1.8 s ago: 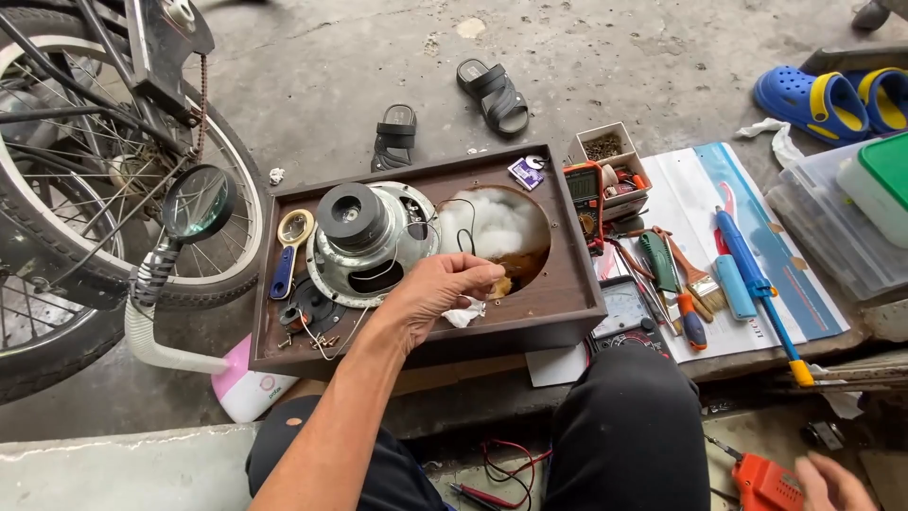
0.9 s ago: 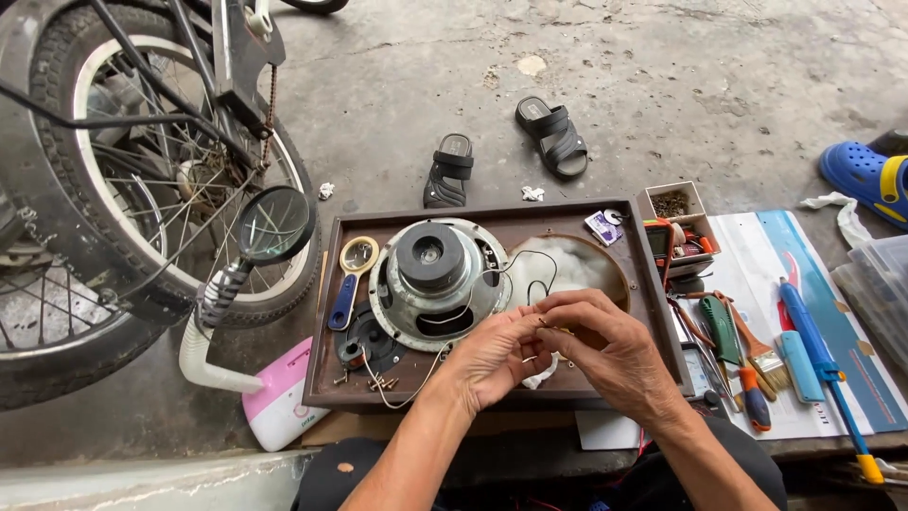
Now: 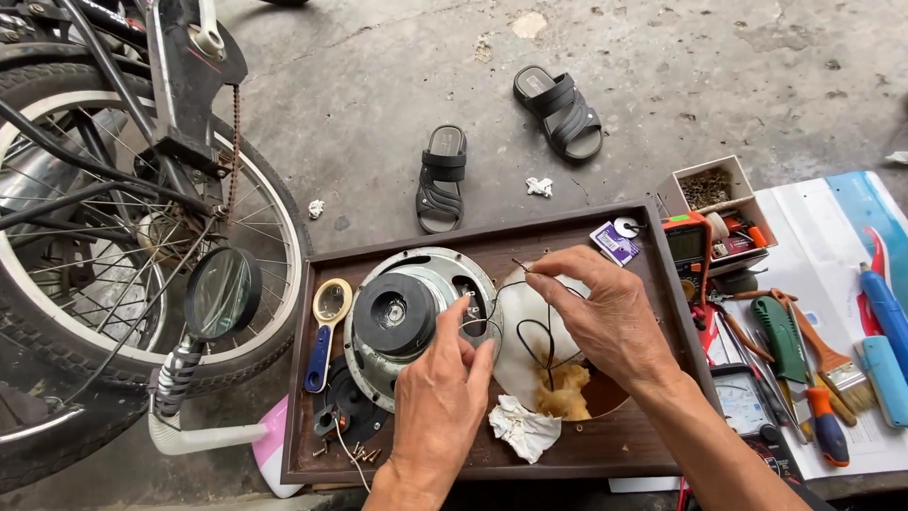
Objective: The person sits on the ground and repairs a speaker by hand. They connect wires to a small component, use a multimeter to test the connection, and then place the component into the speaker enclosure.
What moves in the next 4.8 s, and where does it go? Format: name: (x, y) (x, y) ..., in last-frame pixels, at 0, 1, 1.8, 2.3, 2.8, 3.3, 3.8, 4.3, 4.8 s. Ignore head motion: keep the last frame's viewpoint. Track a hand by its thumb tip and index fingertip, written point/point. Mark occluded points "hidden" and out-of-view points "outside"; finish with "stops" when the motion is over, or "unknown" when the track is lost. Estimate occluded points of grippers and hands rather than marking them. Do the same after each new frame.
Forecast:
crumpled white tissue: (524, 429) (524, 429) (561, 439) (586, 446) (559, 433) stops
thin white lead wire: (357, 471) (370, 477) (429, 476) (429, 476) (429, 476) (403, 469) (404, 484) (408, 475) (409, 475)
thin black speaker wire: (536, 338) (521, 380) (515, 366) (536, 377) (536, 376) (535, 375) (546, 381) (545, 390) (539, 382)
left hand: (494, 347)/(473, 308) (481, 344)/(483, 342) (539, 414)/(532, 371) (587, 457)/(590, 406) (536, 405)/(542, 393) (486, 370)/(495, 347) (514, 348)/(510, 318) (541, 328)/(529, 317) (514, 339)/(502, 308)
right hand: (531, 281)/(527, 275) (507, 311)/(509, 324) (513, 308)/(511, 310) (529, 309)/(525, 302) (545, 297)/(538, 297) (573, 297)/(566, 300) (561, 315)/(551, 300) (549, 334)/(532, 325) (537, 337)/(526, 327)

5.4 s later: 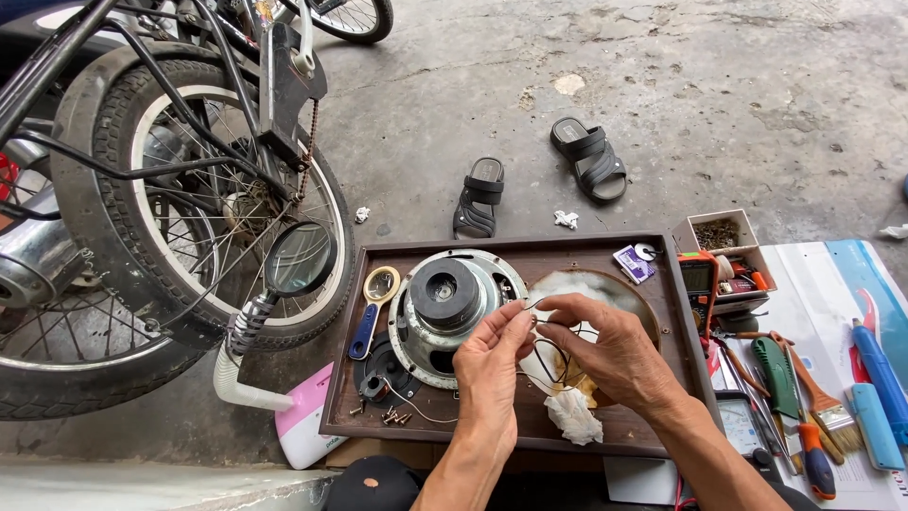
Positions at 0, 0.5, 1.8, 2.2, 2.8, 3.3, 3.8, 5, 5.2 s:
small copper coil on black bobbin: (375, 387) (375, 387) (375, 387) (375, 387) (375, 387) (382, 380) (385, 375) (350, 380) (371, 374)
crumpled white tissue: (573, 416) (573, 416) (573, 416) (573, 416) (564, 409) hidden hidden (534, 497) (534, 497)
thin white lead wire: (440, 422) (458, 414) (458, 414) (458, 414) (458, 414) (459, 418) (466, 414) (550, 416) (495, 427)
left hand: (529, 315)/(524, 305) (466, 316)/(466, 293) (294, 311)/(335, 332) (296, 403)/(292, 387) (311, 452)/(320, 428) (393, 396)/(371, 366) (394, 385)/(379, 367) (368, 393)/(337, 363) (392, 395)/(362, 354)
right hand: (542, 333)/(540, 313) (529, 277)/(523, 278) (627, 208)/(634, 216) (639, 373)/(641, 355) (564, 422)/(568, 414) (504, 407)/(496, 380) (502, 397)/(504, 399) (655, 283)/(636, 250) (625, 317)/(616, 277)

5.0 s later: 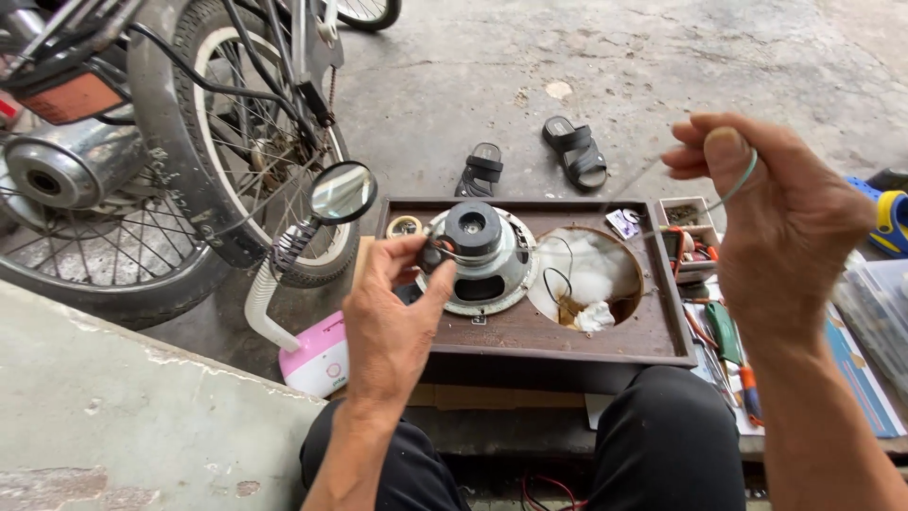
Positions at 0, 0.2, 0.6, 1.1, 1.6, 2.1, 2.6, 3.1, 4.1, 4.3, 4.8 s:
small copper coil on black bobbin: (437, 254) (449, 256) (457, 252) (469, 259) (440, 253) (488, 281) (512, 271) (520, 281) (517, 298) stops
thin white lead wire: (624, 238) (570, 269) (584, 306) (605, 297) (499, 367) (497, 331) (550, 398) (495, 402) (493, 406) (511, 400) (514, 316)
left hand: (451, 266)/(424, 242) (467, 271)/(439, 242) (474, 272)/(453, 243) (481, 283)/(467, 244) (424, 269)/(427, 239) (495, 299)/(485, 266) (512, 292)/(511, 252) (509, 290)/(506, 265) (511, 312)/(509, 282) (504, 309)/(509, 281) (500, 296)/(501, 282)
right hand: (706, 136)/(689, 125) (674, 177)/(665, 156) (629, 195)/(618, 177) (641, 152)/(610, 148) (571, 365)/(568, 341) (481, 351)/(483, 325) (531, 312)/(514, 311) (543, 295)/(528, 290) (544, 309)/(535, 306) (537, 313)/(532, 313) (529, 328)/(522, 314)

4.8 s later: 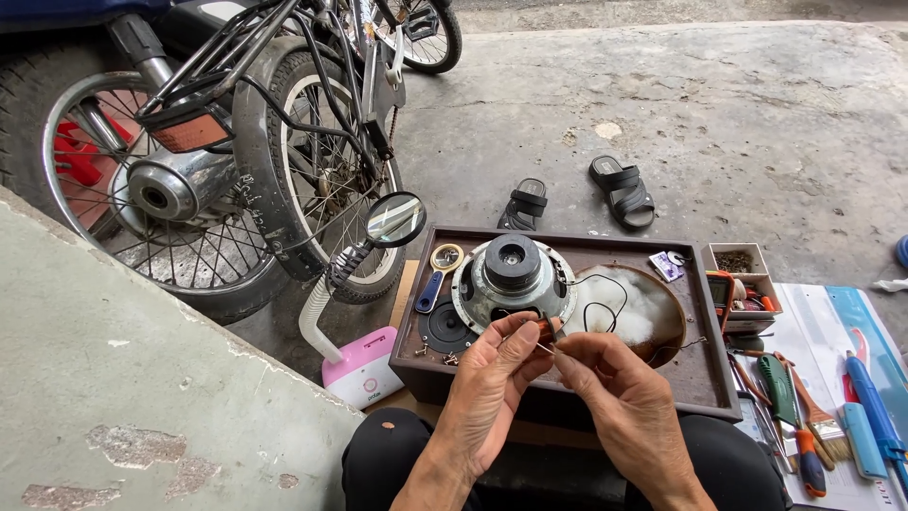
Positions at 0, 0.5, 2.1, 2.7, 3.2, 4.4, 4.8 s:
small copper coil on black bobbin: (546, 332) (559, 354) (584, 347) (654, 375) (622, 323) (648, 357) (649, 356)
thin white lead wire: (548, 351) (567, 432) (610, 352) (645, 328) (650, 334) hidden hidden
left hand: (535, 330)/(537, 317) (551, 353)/(561, 328) (600, 381)/(610, 353) (651, 396)/(652, 350) (638, 350)/(617, 315) (651, 382)/(632, 348) (635, 366)/(619, 350)
right hand: (562, 364)/(556, 349) (580, 345)/(575, 353) (645, 342)/(668, 355) (658, 302)/(650, 307) (674, 369)/(664, 358) (685, 377)/(678, 365) (668, 375)/(667, 379)

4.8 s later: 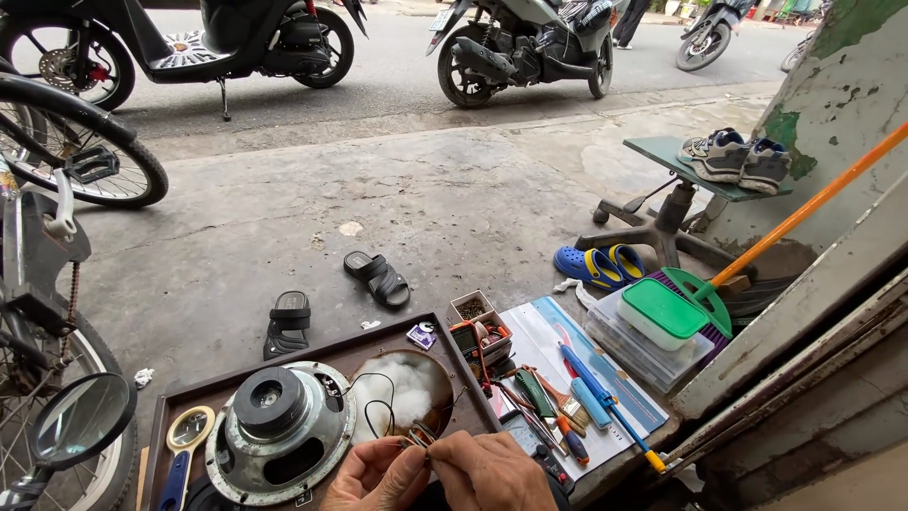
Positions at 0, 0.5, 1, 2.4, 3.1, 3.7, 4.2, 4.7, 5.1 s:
small copper coil on black bobbin: (418, 439) (404, 430) (394, 431) (430, 469) (426, 476) (411, 467) (413, 469) (415, 474) (409, 486)
left hand: (416, 452)/(401, 442) (403, 442)/(385, 433) (381, 445)/(375, 426) (427, 483)/(425, 447) (437, 488)/(427, 454) (425, 476)/(405, 445) (432, 475)/(416, 453) (433, 473)/(413, 464) (431, 487)/(410, 474)
right hand: (431, 454)/(432, 457) (411, 457)/(414, 451) (420, 450)/(417, 420) (420, 439)/(430, 436) (417, 442)/(421, 437) (423, 452)/(419, 443) (433, 460)/(426, 442) (437, 461)/(434, 447) (441, 466)/(425, 440)

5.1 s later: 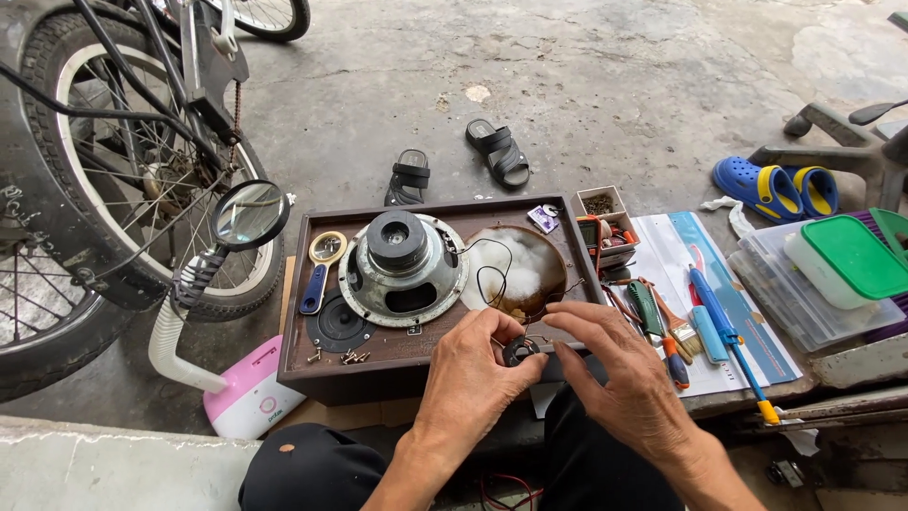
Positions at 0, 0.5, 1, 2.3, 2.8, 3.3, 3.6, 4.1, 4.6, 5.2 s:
small copper coil on black bobbin: (519, 352) (524, 367) (526, 370) (530, 378) (523, 379) (529, 380) (534, 383) (515, 380) stops
left hand: (541, 359)/(521, 342) (540, 382)/(528, 362) (539, 384)/(530, 360) (532, 391)/(533, 365) (537, 389)/(527, 365) (530, 394)/(529, 368) (528, 396)/(533, 374) (527, 391)/(518, 368) (523, 392)/(518, 365) (527, 395)/(521, 377)
right hand: (559, 344)/(550, 315) (552, 359)/(533, 338) (547, 363)/(543, 352) (548, 370)/(552, 375) (554, 380)/(555, 355) (545, 381)/(547, 374) (545, 384)/(549, 397) (545, 375)/(538, 363) (538, 376)/(537, 377) (551, 374)/(544, 366)

